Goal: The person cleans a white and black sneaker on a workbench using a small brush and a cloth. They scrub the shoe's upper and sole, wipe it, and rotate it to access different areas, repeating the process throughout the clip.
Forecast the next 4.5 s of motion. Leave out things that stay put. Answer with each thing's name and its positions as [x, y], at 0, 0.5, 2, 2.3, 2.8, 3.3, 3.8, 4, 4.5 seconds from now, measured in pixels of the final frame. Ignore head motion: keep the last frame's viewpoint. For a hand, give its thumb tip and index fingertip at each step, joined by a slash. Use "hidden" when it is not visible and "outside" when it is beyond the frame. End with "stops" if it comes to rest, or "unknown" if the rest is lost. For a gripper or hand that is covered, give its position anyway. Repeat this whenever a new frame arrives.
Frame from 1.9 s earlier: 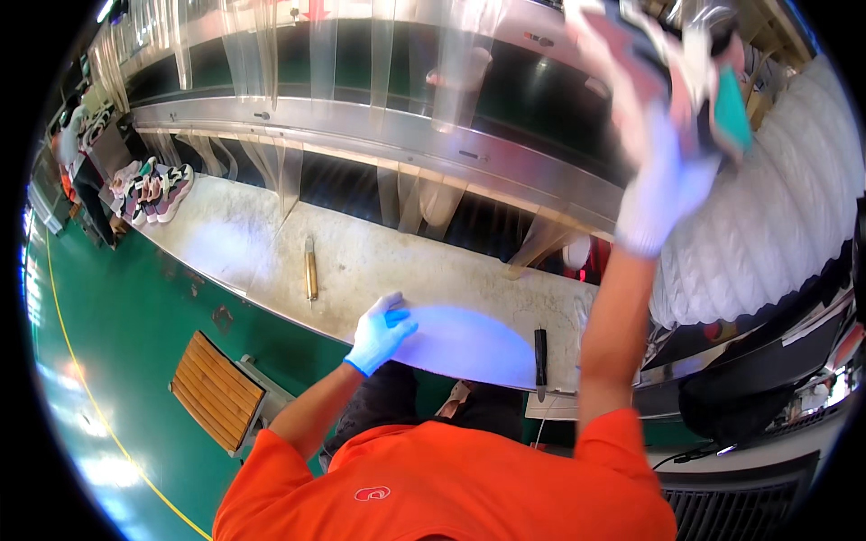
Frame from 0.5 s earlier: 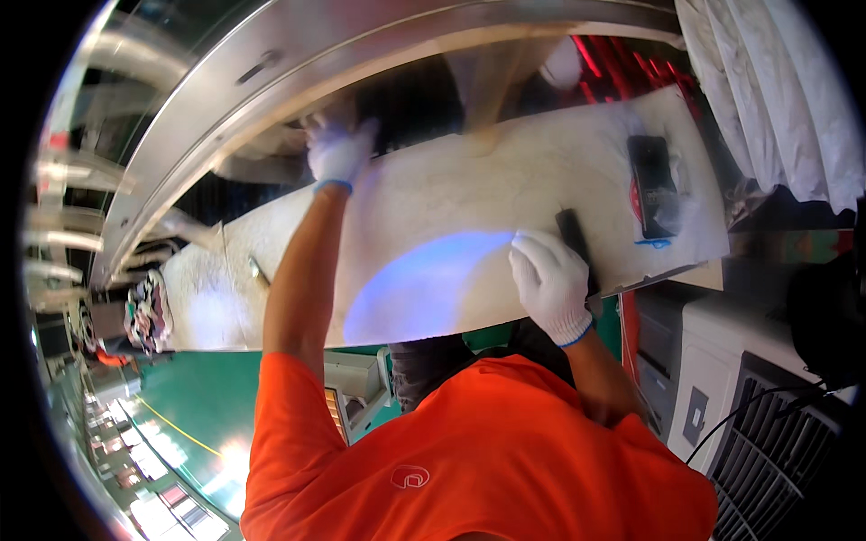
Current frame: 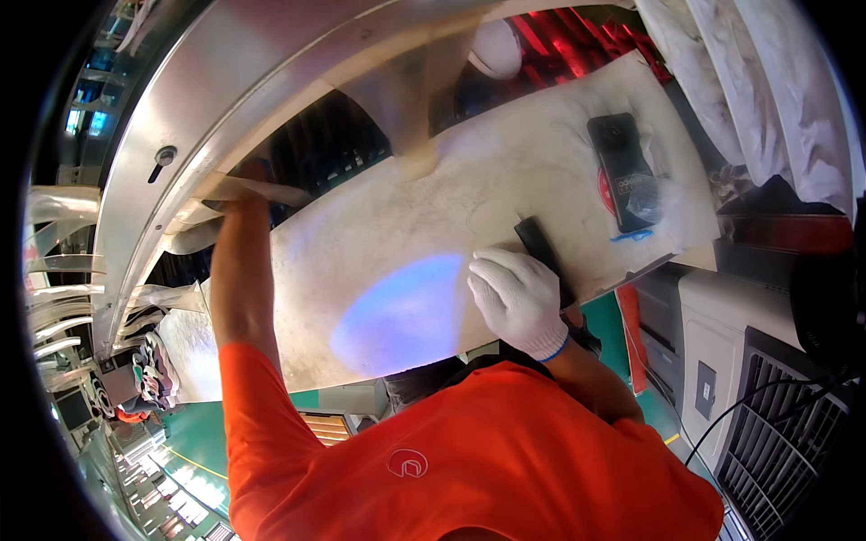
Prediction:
sneaker upper on green last: [495, 49] [495, 40] [355, 341] [357, 336] [360, 342] [403, 442] [420, 460] [419, 471] [415, 471]
white and pink shoe sole: hidden hidden outside [423, 262] [466, 285] [493, 447] [485, 442] [478, 462] [469, 470]
left hand: [286, 117]/[272, 119] [545, 64]/[480, 26] [414, 383]/[416, 377] [421, 385]/[415, 382] [391, 386]/[390, 380] [427, 412]/[385, 370] [448, 442]/[447, 450] [467, 475]/[449, 463] [471, 480]/[449, 476]
right hand: [476, 277]/[480, 266] [475, 281]/[477, 268] outside [496, 371]/[480, 382] [498, 347]/[492, 333] [512, 448]/[507, 426] [502, 438]/[496, 425] [493, 460]/[489, 453] [477, 466]/[474, 472]

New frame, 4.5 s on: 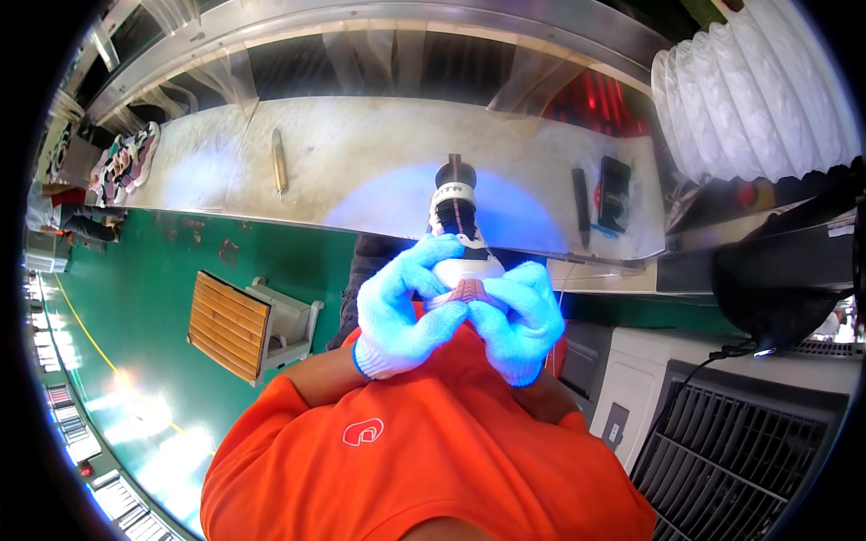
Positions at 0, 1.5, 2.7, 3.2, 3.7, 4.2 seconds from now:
sneaker upper on green last: [457, 227] [468, 219] [448, 211] [442, 214] [439, 205] [434, 195]
white and pink shoe sole: [465, 292] [448, 293] [402, 260] [411, 264] [406, 249] [401, 234]
left hand: [461, 305]/[440, 297] [436, 289]/[440, 255] [418, 277]/[408, 232] [408, 262]/[397, 216] [399, 248]/[389, 209] [407, 246]/[391, 197]
right hand: [467, 299]/[477, 284] [422, 303]/[474, 236] [387, 279]/[433, 229] [408, 288]/[446, 271] [403, 275]/[440, 242] [395, 259]/[439, 203]

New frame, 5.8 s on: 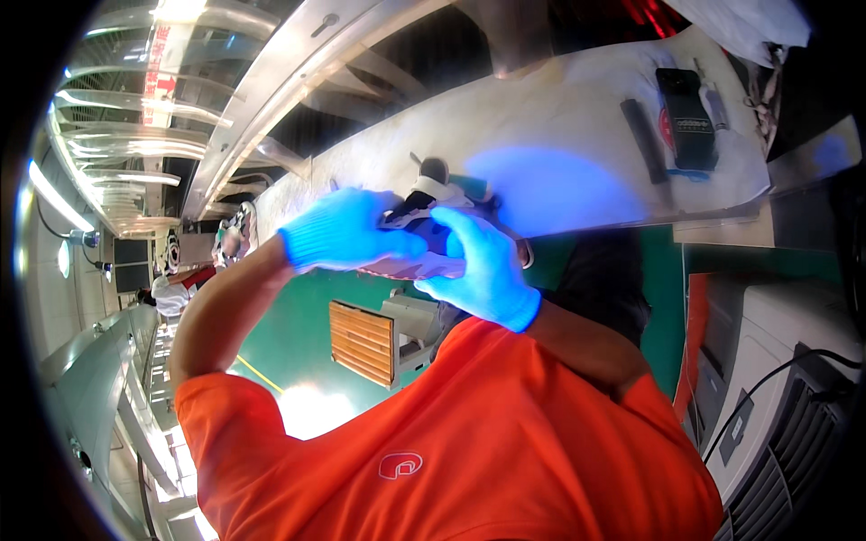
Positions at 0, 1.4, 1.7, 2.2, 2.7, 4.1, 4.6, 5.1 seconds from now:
sneaker upper on green last: [430, 210] [426, 221] [432, 220] [435, 217] [474, 166] [419, 267] [447, 264] [439, 254]
white and pink shoe sole: [413, 268] [416, 269] [432, 266] [421, 272] [491, 236] [424, 347] [464, 350] [448, 332]
left hand: [415, 261]/[396, 224] [392, 253]/[388, 210] [423, 275]/[408, 227] [440, 256]/[412, 229] [457, 310]/[468, 255] [419, 352]/[402, 336] [476, 359]/[451, 324] [477, 343]/[435, 281]
right hand: [420, 273]/[436, 207] [434, 278]/[453, 225] [429, 276]/[446, 223] [426, 278]/[438, 227] [502, 275]/[520, 213] [407, 359]/[417, 312] [464, 370]/[444, 324] [453, 348]/[442, 305]

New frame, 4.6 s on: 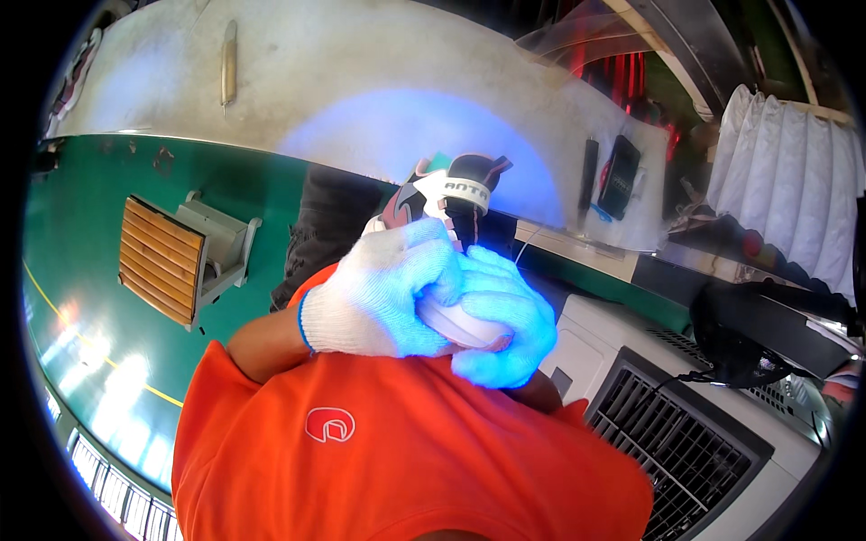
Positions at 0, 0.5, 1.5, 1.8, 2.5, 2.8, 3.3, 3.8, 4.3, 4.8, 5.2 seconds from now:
sneaker upper on green last: [447, 216] [437, 200] [440, 152] [443, 140] [451, 157] [458, 151] [438, 144] [411, 106] [480, 106] [515, 138] [521, 158]
white and pink shoe sole: [460, 326] [442, 304] [475, 237] [466, 214] [452, 204] [450, 205] [421, 194] [458, 155] [523, 132] [553, 158] [565, 174]
left hand: [454, 334]/[445, 293] [455, 315]/[445, 238] [471, 234]/[480, 197] [459, 230]/[469, 186] [426, 209]/[433, 170] [438, 217]/[443, 167] [406, 133]/[413, 95] [397, 147]/[442, 72] [474, 161]/[474, 75] [493, 187]/[499, 92] [491, 208]/[509, 107]
right hand: [443, 347]/[461, 297] [440, 322]/[463, 273] [491, 263]/[506, 216] [460, 234]/[485, 180] [472, 226]/[483, 176] [452, 202]/[472, 158] [485, 182]/[515, 153] [539, 108]/[495, 106] [522, 154]/[545, 58] [595, 250]/[594, 96] [569, 241]/[569, 113]

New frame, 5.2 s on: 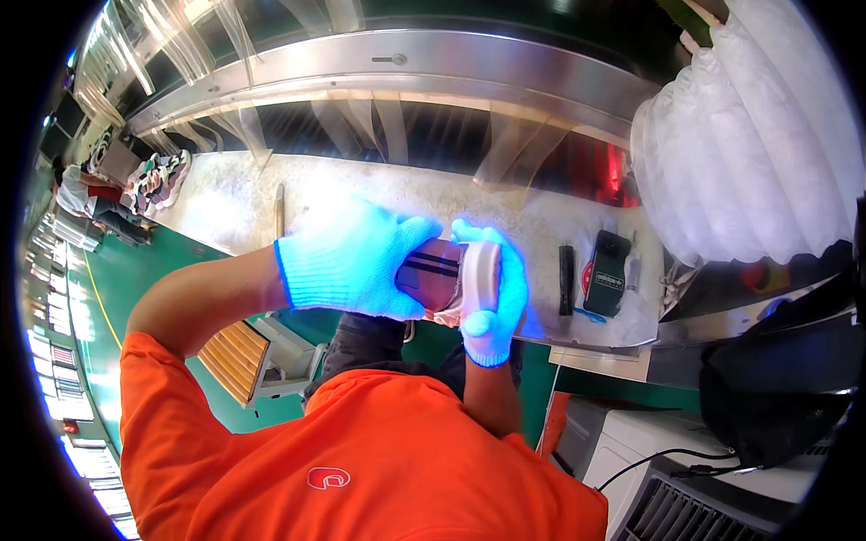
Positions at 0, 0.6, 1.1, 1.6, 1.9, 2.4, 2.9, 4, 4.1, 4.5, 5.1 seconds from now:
sneaker upper on green last: [430, 275] [432, 286] [469, 309] [449, 338] [436, 338] [360, 274] [352, 269] [346, 263] [346, 264] [357, 267] [344, 272]
white and pink shoe sole: [478, 281] [471, 289] [500, 308] [481, 325] [459, 318] [354, 317] [360, 310] [349, 311] [349, 310] [358, 312] [347, 312]
black-handled scraper tool: [566, 284] [566, 284] [566, 284] [566, 284] [566, 284] [556, 275] [547, 267] [412, 262] [415, 261] [438, 264] [416, 260]
left hand: [412, 315]/[426, 238] [416, 321]/[436, 251] [439, 334]/[468, 283] [440, 388]/[438, 339] [422, 392]/[419, 351] [346, 339]/[330, 227] [330, 334]/[333, 241] [343, 334]/[354, 234] [345, 332]/[355, 238] [340, 334]/[345, 243] [337, 332]/[330, 252]
right hand: [463, 333]/[488, 229] [446, 363]/[483, 240] [491, 322]/[523, 257] [498, 359]/[508, 308] [485, 357]/[482, 319] [527, 272]/[563, 248] [542, 273]/[569, 255] [455, 203]/[417, 228] [458, 207]/[420, 231] [473, 225]/[429, 255] [423, 220]/[397, 243]

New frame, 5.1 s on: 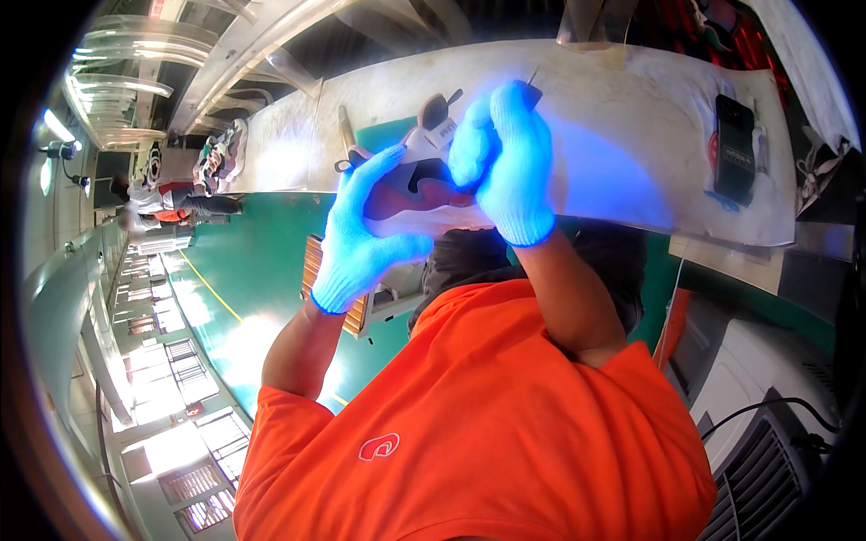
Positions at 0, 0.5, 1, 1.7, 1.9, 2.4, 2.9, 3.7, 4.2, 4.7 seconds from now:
sneaker upper on green last: [422, 173] [420, 177] [442, 181] [452, 162] [456, 145] [463, 131] [450, 124] [489, 151] [501, 153] [502, 159]
white and pink shoe sole: [436, 219] [442, 223] [462, 225] [450, 213] [464, 192] [465, 179] [522, 167] [497, 193] [511, 198] [513, 204]
black-handled scraper tool: [501, 135] [482, 137] [541, 171] [494, 172] [491, 170] [476, 141] [642, 163] [559, 96] [603, 107] [583, 116]
left hand: [426, 244]/[400, 154] [421, 227]/[398, 156] [431, 225]/[393, 155] [431, 177]/[406, 119] [446, 168]/[402, 114] [442, 147]/[432, 112] [533, 179]/[559, 122] [451, 218]/[443, 123] [497, 211]/[496, 105] [503, 213]/[507, 116]
right hand: [501, 87]/[475, 123] [483, 100]/[464, 138] [483, 174]/[491, 150] [473, 210]/[509, 158] [482, 200]/[508, 143] [476, 165]/[508, 143] [629, 122]/[615, 120] [523, 110]/[546, 118] [596, 50]/[586, 60] [633, 63]/[584, 85]

